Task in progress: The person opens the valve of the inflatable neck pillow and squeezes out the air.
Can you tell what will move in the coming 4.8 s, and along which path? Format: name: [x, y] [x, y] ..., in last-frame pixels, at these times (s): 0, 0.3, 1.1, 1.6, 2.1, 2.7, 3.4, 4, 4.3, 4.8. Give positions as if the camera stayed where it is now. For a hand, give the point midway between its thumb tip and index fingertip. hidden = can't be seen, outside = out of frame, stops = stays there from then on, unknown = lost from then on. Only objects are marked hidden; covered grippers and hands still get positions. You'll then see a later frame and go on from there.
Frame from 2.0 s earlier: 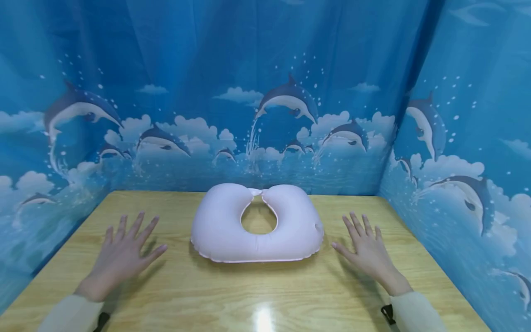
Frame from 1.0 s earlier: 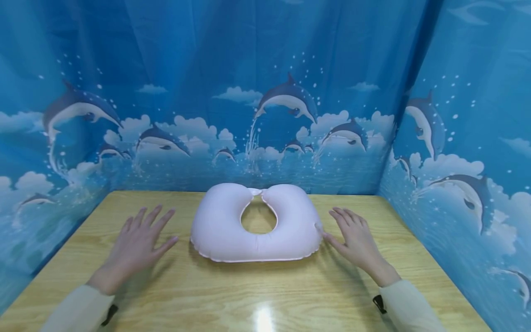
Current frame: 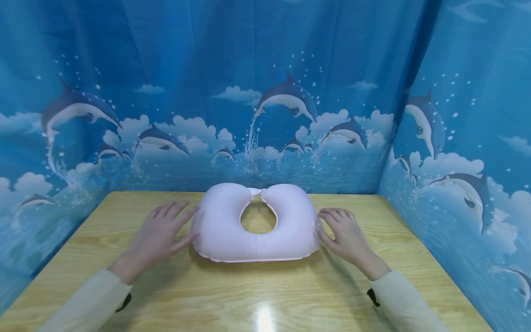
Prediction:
left hand: [197, 222] [207, 222] [220, 222] [223, 224] [225, 225] unknown

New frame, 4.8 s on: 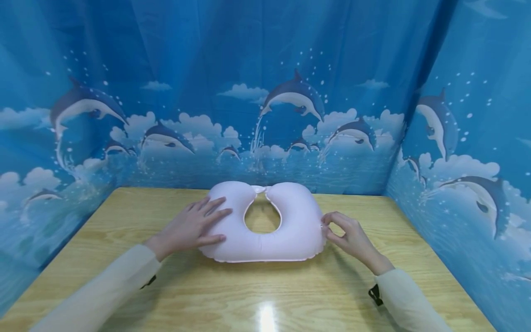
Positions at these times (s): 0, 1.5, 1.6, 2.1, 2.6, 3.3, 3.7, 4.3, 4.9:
right hand: [323, 228] [324, 229] [324, 229] [328, 230] [321, 228] [314, 230] [312, 231] [310, 232] [309, 233]

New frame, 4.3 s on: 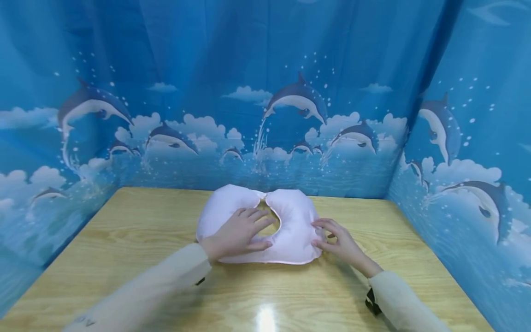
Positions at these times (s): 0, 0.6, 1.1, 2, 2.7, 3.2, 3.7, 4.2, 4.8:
left hand: [273, 232] [302, 233] [305, 235] [302, 237] [302, 238] [301, 239] stops
right hand: [312, 234] [311, 235] [310, 236] [312, 237] [312, 239] [311, 240] [309, 241] [307, 244] [305, 246]

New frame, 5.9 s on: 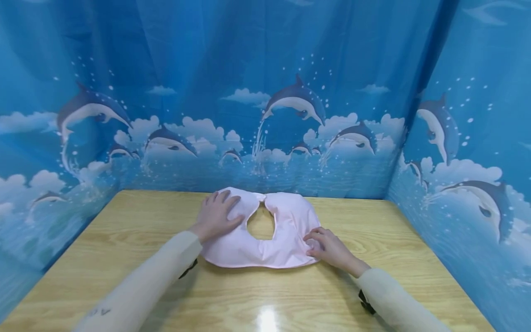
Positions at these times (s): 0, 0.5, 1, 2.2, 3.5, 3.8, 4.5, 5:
left hand: [241, 207] [238, 212] [240, 215] [241, 219] [242, 221] [242, 221] [241, 220] [243, 214]

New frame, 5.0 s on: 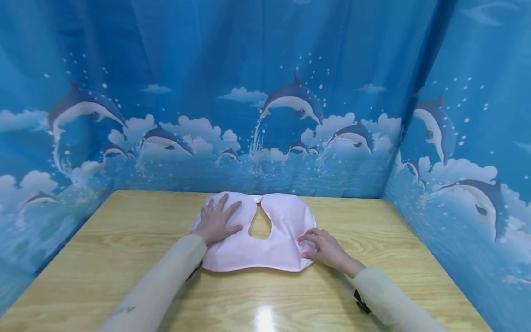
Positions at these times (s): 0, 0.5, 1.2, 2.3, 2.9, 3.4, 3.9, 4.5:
left hand: [240, 214] [240, 217] [242, 219] [240, 220] [239, 229] [237, 247] [238, 244] [238, 236]

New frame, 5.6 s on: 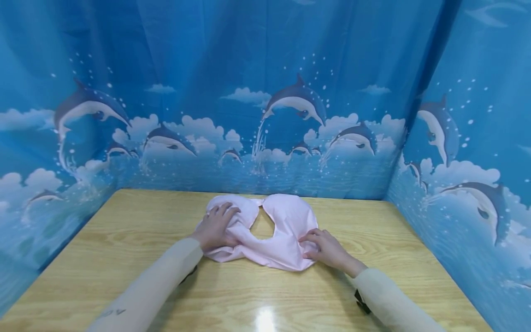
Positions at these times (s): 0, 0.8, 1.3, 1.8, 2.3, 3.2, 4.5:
left hand: [239, 228] [238, 226] [238, 226] [234, 231] [217, 248] [222, 240] [237, 232]

